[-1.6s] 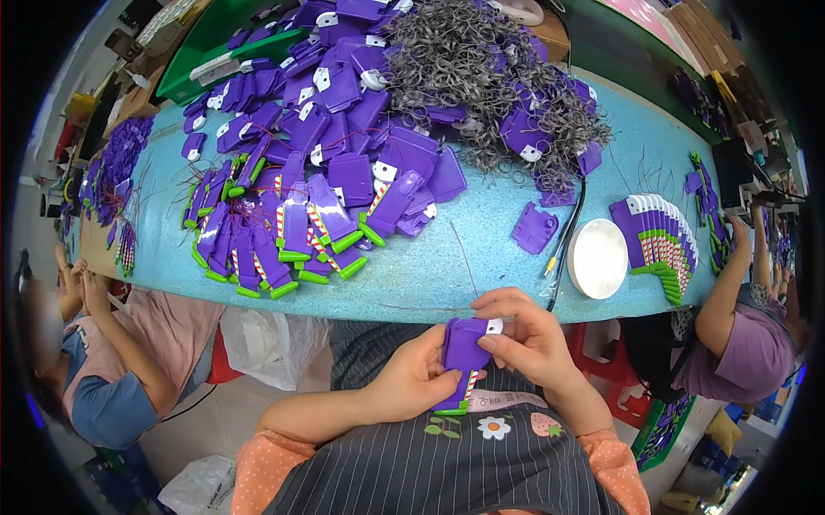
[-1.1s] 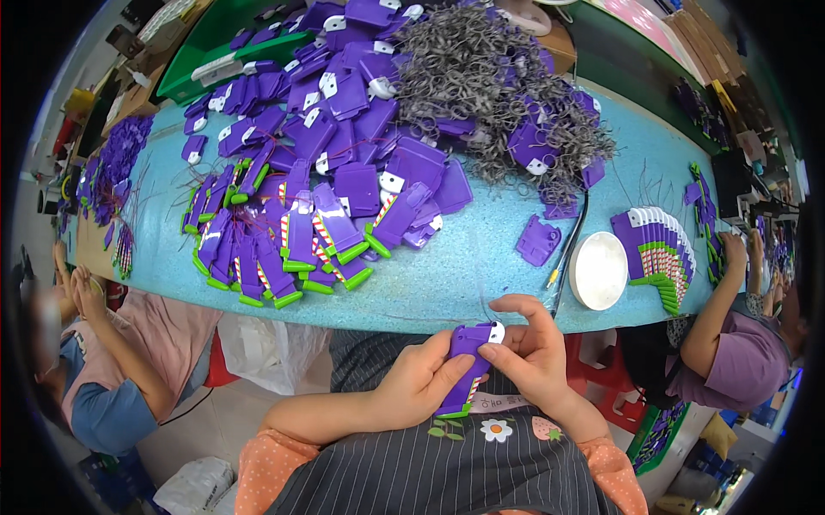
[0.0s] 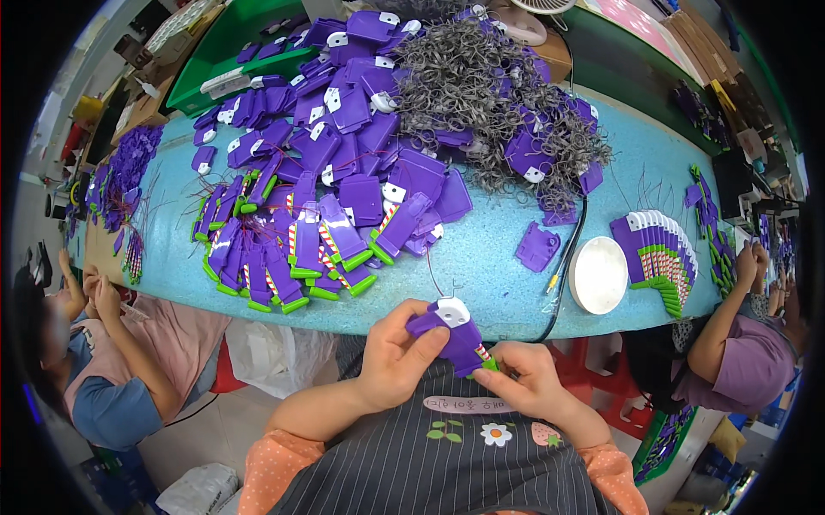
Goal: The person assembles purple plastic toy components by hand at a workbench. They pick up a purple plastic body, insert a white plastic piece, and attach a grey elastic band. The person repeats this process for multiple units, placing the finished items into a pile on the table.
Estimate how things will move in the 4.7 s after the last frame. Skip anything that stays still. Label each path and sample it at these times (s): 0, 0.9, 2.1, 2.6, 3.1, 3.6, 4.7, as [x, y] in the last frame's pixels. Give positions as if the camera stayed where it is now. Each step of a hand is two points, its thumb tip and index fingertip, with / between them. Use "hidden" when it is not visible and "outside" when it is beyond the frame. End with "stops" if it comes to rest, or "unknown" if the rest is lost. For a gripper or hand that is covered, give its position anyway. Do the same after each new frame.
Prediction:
assembled purple toy with green foot: [454, 337] [469, 341] [623, 241] stops
purple toy leg with green foot and wire: [400, 227] [400, 227] [400, 227] [400, 227] [420, 345] [410, 360] [440, 372]
purple housing base shell: hidden hidden [457, 269] [354, 248] [382, 289] [419, 316] [440, 331]
purple cover with white corner: hidden hidden [467, 267] [485, 243] stops
left hand: [437, 331]/[442, 315] [473, 350]/[468, 329] [448, 293]/[460, 231] [335, 251]/[351, 233] [372, 288]/[390, 274] [416, 327]/[425, 306] [440, 347]/[451, 327]
right hand: [479, 376]/[486, 370] [483, 360]/[490, 355] [466, 310]/[485, 233] [462, 292]/[474, 238] [447, 353]/[439, 341] [504, 275]/[493, 253] [474, 322]/[480, 312]

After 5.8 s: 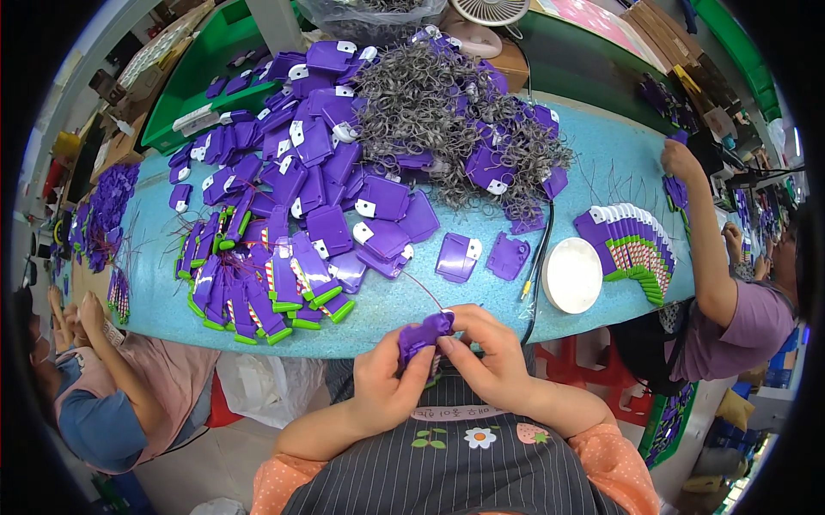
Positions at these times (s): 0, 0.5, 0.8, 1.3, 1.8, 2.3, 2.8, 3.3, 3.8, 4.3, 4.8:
purple toy leg with green foot and wire: [427, 370] [444, 378] [430, 382] [426, 372] [417, 364] [417, 361] [434, 317] [423, 340] [446, 380] [461, 384] [455, 413]
purple housing base shell: [424, 336] [432, 340] [418, 343] [412, 330] [397, 322] [398, 321] [431, 267] [404, 284] [442, 335] [463, 343] [476, 384]
grey metal torsion spring: hidden hidden hidden hidden hidden hidden [467, 280] [524, 277] [592, 285] [487, 338] [496, 381]
left hand: [427, 352]/[426, 328] [433, 357]/[444, 328] [422, 357]/[431, 330] [413, 344]/[421, 319] [399, 334]/[405, 310] [399, 336]/[406, 309] [433, 274]/[440, 258] [403, 298]/[415, 277] [443, 352]/[454, 324] [460, 363]/[474, 332] [464, 398]/[478, 383]
right hand: [446, 343]/[438, 327] [502, 156]/[519, 148] [500, 131]/[514, 127] [504, 185]/[513, 179] [482, 239]/[495, 234] [475, 278]/[488, 270] [474, 285]/[474, 279] [536, 275]/[533, 278] [599, 294]/[602, 297] [500, 340]/[500, 338] [501, 378]/[508, 361]

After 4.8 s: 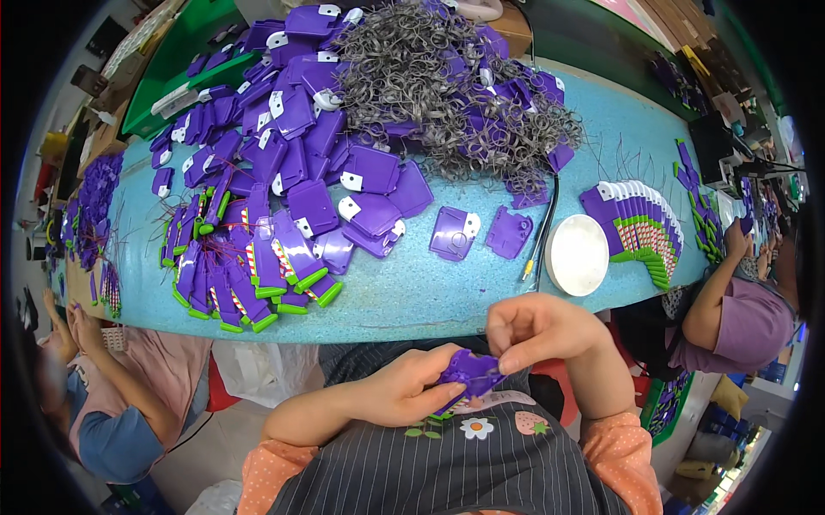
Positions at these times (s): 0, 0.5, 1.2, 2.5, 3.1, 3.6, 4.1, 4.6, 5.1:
purple toy leg with green foot and wire: [450, 403] [423, 391] [415, 387] [430, 384] [443, 404] [447, 397] [458, 390] [454, 342] [465, 345]
purple housing base shell: [472, 372] [410, 348] [409, 337] [415, 336] [435, 354] [447, 350] [443, 357] hidden hidden
purple cover with white corner: [454, 233] [451, 232] [464, 374] [440, 409] [450, 357] [462, 352] [460, 363] [423, 315] [446, 325]
grey metal torsion spring: [494, 372] [422, 334] [422, 319] [429, 318] hidden hidden hidden hidden hidden
left hand: [459, 388]/[474, 370] [413, 371]/[426, 336] [416, 366]/[419, 324] [422, 364]/[422, 323] [455, 388]/[461, 343] [450, 367]/[461, 342] [451, 373]/[456, 351] [415, 324]/[416, 302] [436, 325]/[440, 310]
right hand: [499, 369]/[507, 350] [452, 238]/[470, 213] [474, 373]/[480, 343] [453, 408]/[466, 389] [466, 354]/[455, 329] [476, 344]/[474, 308] [470, 367]/[485, 355] [468, 359]/[472, 348] [474, 354]/[474, 350]

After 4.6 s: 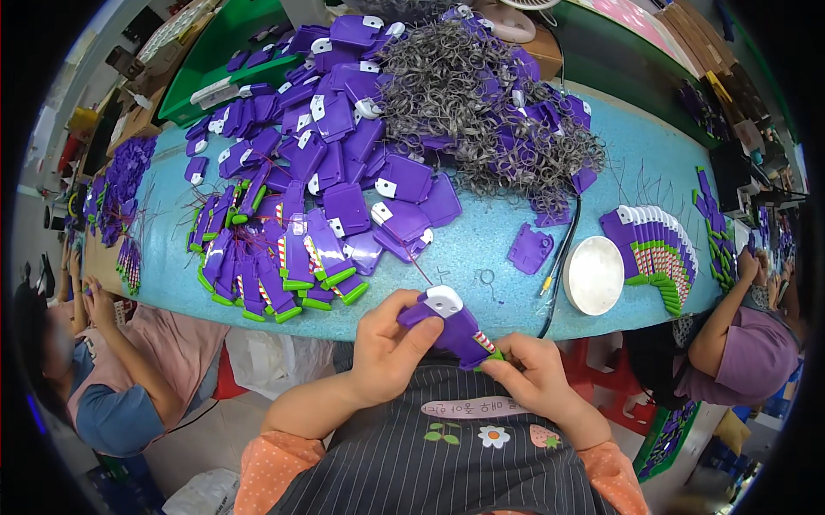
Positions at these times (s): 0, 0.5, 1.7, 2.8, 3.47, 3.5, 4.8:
purple toy leg with green foot and wire: [472, 348] [481, 351] [653, 282] [627, 259] stops
purple cover with white corner: [445, 319] [465, 331] [655, 251] [618, 227] stops
purple housing base shell: hidden hidden hidden [422, 342] [348, 324] [354, 319] [426, 265]
purple cover with white corner: [405, 179] [405, 179] [402, 178] [450, 339] [438, 292] stops
purple toy leg with green foot and wire: hidden hidden hidden hidden [402, 283] [411, 289] [556, 301]
left hand: [436, 328]/[439, 307] [456, 331]/[460, 318] [413, 204]/[378, 168] [428, 376]/[420, 304] [343, 324]/[357, 302] [347, 320]/[360, 298] [414, 283]/[422, 272]
right hand: [483, 367]/[488, 357] [488, 363]/[489, 360] [666, 273]/[670, 268] [448, 385]/[438, 308] [416, 306]/[409, 284] [427, 317]/[423, 294] [583, 331]/[584, 307]

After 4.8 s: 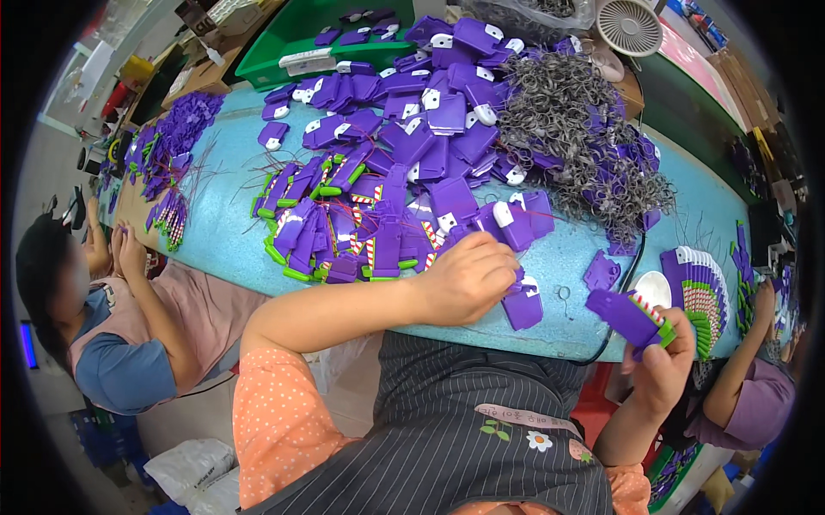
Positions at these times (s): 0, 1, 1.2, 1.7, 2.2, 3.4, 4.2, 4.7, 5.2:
grey metal torsion spring: [563, 294] [563, 294] [563, 294] [563, 294] [563, 294] [563, 294] [643, 328] [598, 358] [581, 381]
purple housing base shell: [516, 273] [525, 365] [513, 336] [527, 351] [526, 356] [507, 335] [533, 347] [565, 347] [551, 386]
purple toy leg with green foot and wire: [632, 321] [493, 401] [502, 377] [522, 390] [507, 375] [518, 377] [529, 389] [552, 390] [526, 405]
left hand: [498, 288]/[513, 278] [522, 372]/[532, 359] [511, 341]/[526, 329] [522, 369]/[536, 348] [523, 370]/[532, 342] [506, 356]/[517, 327] [530, 362]/[542, 339] [556, 369]/[572, 340] [533, 400]/[550, 382]
right hand: [653, 347]/[651, 329] [565, 283]/[542, 268] [565, 319]/[564, 295] [556, 348]/[567, 335] [551, 347]/[563, 337] [524, 340]/[526, 333] [652, 340]/[656, 338] [612, 362]/[613, 360] [588, 381]/[594, 375]

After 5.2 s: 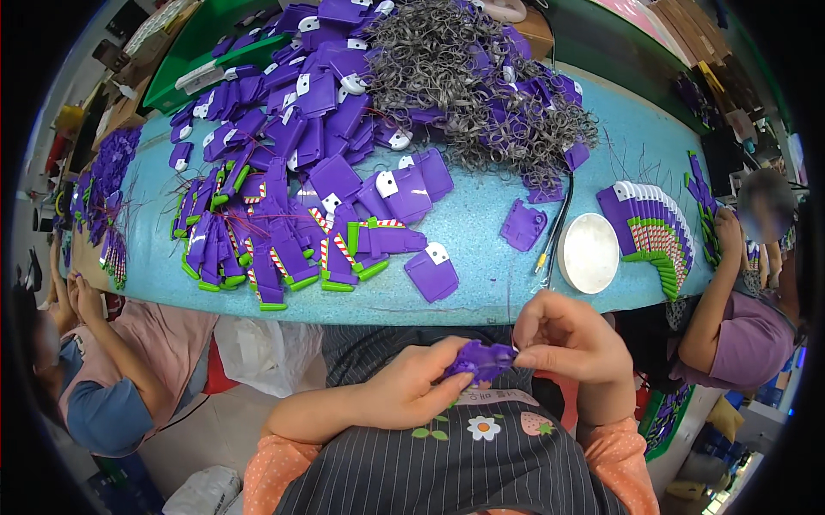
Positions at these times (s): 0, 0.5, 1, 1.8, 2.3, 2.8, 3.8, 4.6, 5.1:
grey metal torsion spring: [512, 351] [430, 335] hidden hidden hidden hidden hidden hidden hidden
purple housing base shell: [482, 359] [416, 347] [444, 351] [461, 351] hidden hidden hidden hidden hidden
purple cover with white corner: [432, 273] [449, 276] [463, 353] [480, 356] [444, 309] [457, 312] [514, 342] [618, 206] [607, 205]
purple toy leg with green foot and wire: [456, 384] [423, 398] [448, 402] [475, 384] [469, 341] [486, 347] [504, 358] [631, 232] [619, 237]
purple two-part housing with white corner: [404, 193] [404, 193] [404, 193] [404, 193] [404, 193] [404, 193] [404, 193] [437, 214] [450, 320]
left hand: [463, 377]/[481, 355] [415, 373]/[426, 331] [458, 386]/[468, 339] [467, 376]/[471, 350] [438, 318]/[443, 296] [448, 316]/[451, 304] [497, 350]/[503, 330] [423, 258]/[435, 178] [437, 339]/[444, 288]
right hand: [518, 351]/[527, 342] [449, 296]/[452, 253] [481, 353]/[474, 323] [490, 361]/[503, 350] [478, 366]/[482, 351] [493, 358]/[496, 353] [501, 347]/[497, 327] [624, 217]/[644, 205] [451, 347]/[470, 290]

